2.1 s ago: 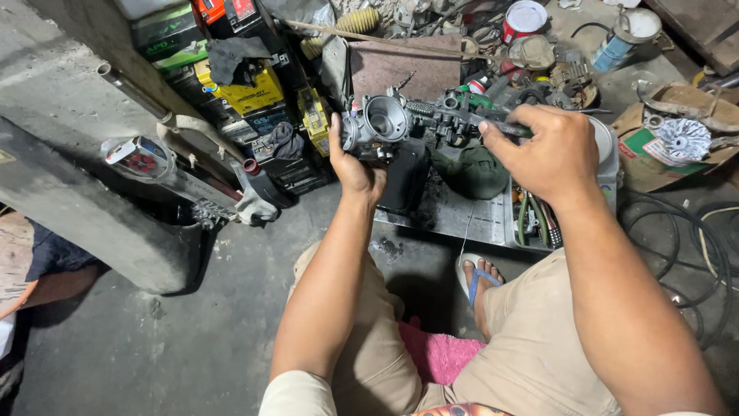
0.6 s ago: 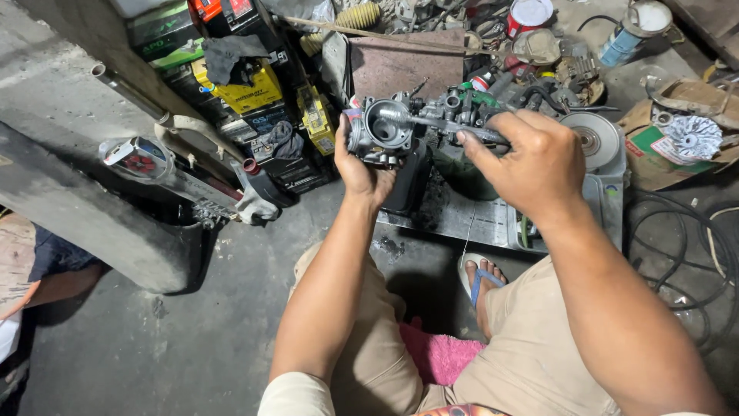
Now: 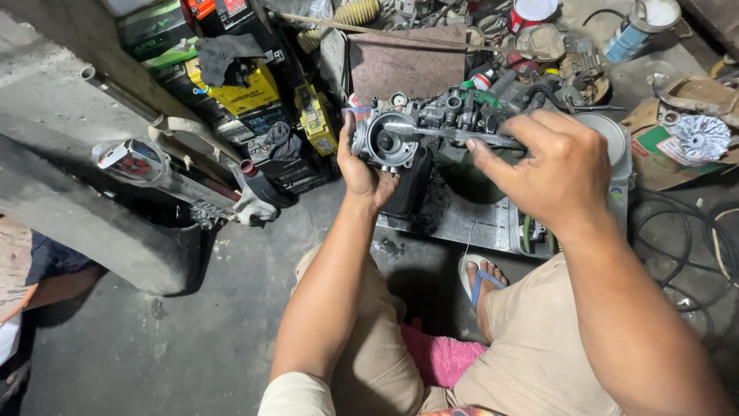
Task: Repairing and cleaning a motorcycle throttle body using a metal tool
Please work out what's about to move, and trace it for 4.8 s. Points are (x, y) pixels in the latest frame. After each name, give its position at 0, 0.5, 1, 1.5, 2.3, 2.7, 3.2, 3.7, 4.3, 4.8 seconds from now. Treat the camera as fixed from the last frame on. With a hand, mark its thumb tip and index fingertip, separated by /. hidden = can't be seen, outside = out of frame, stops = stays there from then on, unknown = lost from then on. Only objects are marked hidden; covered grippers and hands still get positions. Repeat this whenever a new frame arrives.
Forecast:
silver metal throttle body: (389, 139) (409, 133) (405, 134) (404, 141) (363, 148) (358, 149) (357, 131) (373, 134) (397, 137) (396, 137)
gray and green toothbrush: (453, 135) (467, 153) (456, 152) (455, 162) (445, 155) (438, 157) (448, 130) (448, 136) (469, 147) (452, 144)
left hand: (351, 110)/(392, 105) (376, 113)/(393, 116) (367, 119)/(380, 113) (371, 124)/(381, 112) (325, 126)/(355, 114) (309, 118)/(354, 129) (335, 117)/(374, 115) (328, 120)/(353, 109) (365, 121)/(380, 119) (364, 121)/(375, 125)
right hand: (473, 140)/(504, 139) (457, 161)/(498, 162) (471, 145)/(485, 171) (471, 155)/(488, 182) (451, 189)/(444, 172) (449, 185)/(450, 183) (467, 154)/(466, 144) (479, 138)/(503, 139) (474, 159)/(498, 136) (473, 142)/(495, 147)

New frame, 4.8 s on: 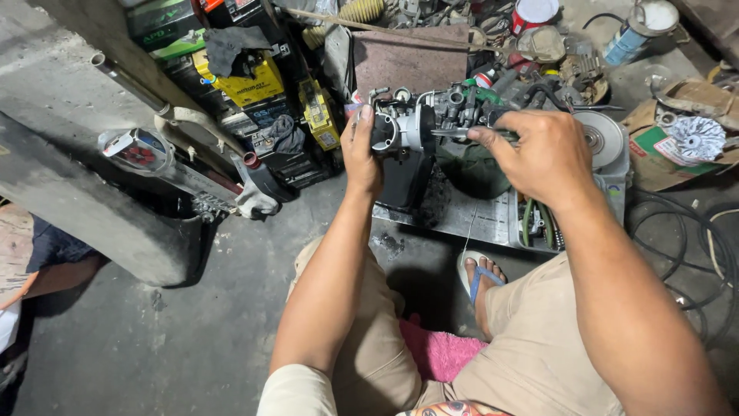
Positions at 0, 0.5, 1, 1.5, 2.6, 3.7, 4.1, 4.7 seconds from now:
silver metal throttle body: (401, 126) (404, 128) (400, 126) (379, 122) (393, 121) (378, 117) (379, 118) (390, 120)
gray and green toothbrush: (456, 133) (461, 144) (457, 139) (477, 98) (446, 113) (455, 136) (469, 124) (458, 114)
left hand: (370, 110)/(381, 114) (373, 110)/(384, 114) (370, 108)/(380, 108) (335, 99)/(373, 97) (351, 103)/(392, 112) (336, 106)/(369, 104) (336, 108)/(367, 102) (344, 104)/(385, 108)
right hand: (476, 130)/(497, 136) (484, 134)/(505, 160) (476, 129)/(495, 144) (507, 111)/(506, 144) (470, 128)/(465, 130) (477, 147)/(476, 142) (489, 137)/(488, 132) (476, 127)/(478, 124)

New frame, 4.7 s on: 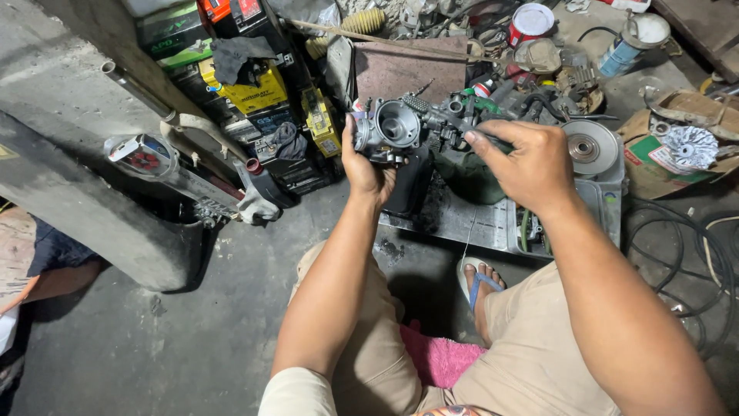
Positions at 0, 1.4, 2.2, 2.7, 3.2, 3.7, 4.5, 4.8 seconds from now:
left hand: (345, 113)/(385, 117) (339, 115)/(374, 117) (356, 112)/(387, 116) (355, 112)/(389, 118) (356, 113)/(391, 117) (356, 114)/(392, 118) (359, 110)/(389, 113) (362, 113)/(394, 116)
right hand: (472, 135)/(473, 132) (479, 146)/(478, 145) (465, 145)/(459, 146) (465, 138)/(465, 139) (464, 139)/(471, 137) stops

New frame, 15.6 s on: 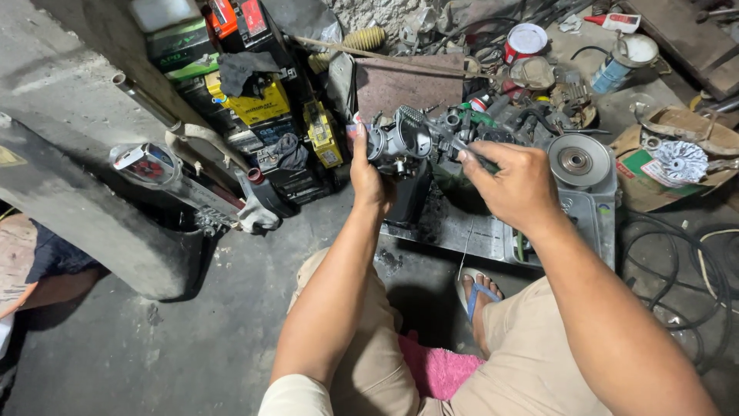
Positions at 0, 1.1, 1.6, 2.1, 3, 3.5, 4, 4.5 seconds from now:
left hand: (362, 117)/(386, 121) (366, 121)/(388, 125) (364, 123)/(387, 128) (368, 119)/(391, 124) (361, 123)/(388, 125) (351, 117)/(393, 128) stops

